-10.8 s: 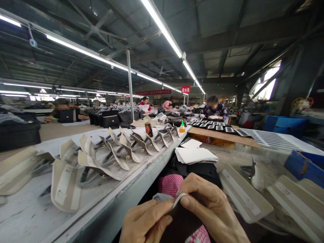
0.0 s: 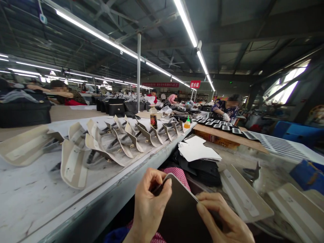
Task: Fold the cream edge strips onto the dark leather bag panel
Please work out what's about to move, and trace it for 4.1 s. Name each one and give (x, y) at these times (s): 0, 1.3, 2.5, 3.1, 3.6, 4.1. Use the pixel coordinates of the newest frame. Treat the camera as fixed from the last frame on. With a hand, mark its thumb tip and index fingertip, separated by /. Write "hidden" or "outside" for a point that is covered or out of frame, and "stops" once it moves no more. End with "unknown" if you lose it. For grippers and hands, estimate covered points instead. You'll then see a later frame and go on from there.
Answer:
dark leather panel with cream backing: (180, 213) (182, 220) (196, 200) (179, 188) (195, 207) (198, 208)
left hand: (167, 179)/(162, 188) (171, 190)/(168, 190) (165, 188)/(169, 197) (157, 182)/(158, 191) (170, 206)/(180, 197) (167, 205)/(180, 196)

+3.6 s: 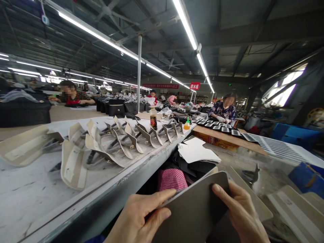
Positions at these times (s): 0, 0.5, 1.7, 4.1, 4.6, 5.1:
dark leather panel with cream backing: (195, 208) (199, 209) (202, 213) (199, 220) (195, 221) (200, 225)
left hand: (170, 207)/(180, 198) (168, 206)/(180, 197) (181, 211)/(189, 205) unknown
right hand: (211, 184)/(208, 189) (216, 185)/(212, 188) (214, 186)/(210, 188) (207, 201)/(221, 224) (200, 199)/(199, 205) (210, 196)/(208, 208)

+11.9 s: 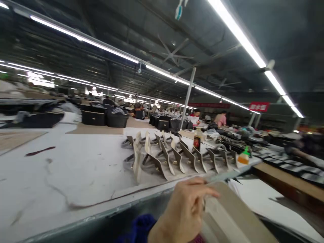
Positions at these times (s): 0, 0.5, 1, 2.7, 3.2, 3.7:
cream bag flap piece: (230, 216) (234, 224) (232, 227) (233, 221) (231, 219) (236, 222)
left hand: (201, 193)/(225, 199) (219, 222)/(223, 228) (210, 218)/(214, 226) (214, 210)/(219, 226) (214, 209)/(217, 224) (213, 201)/(212, 192)

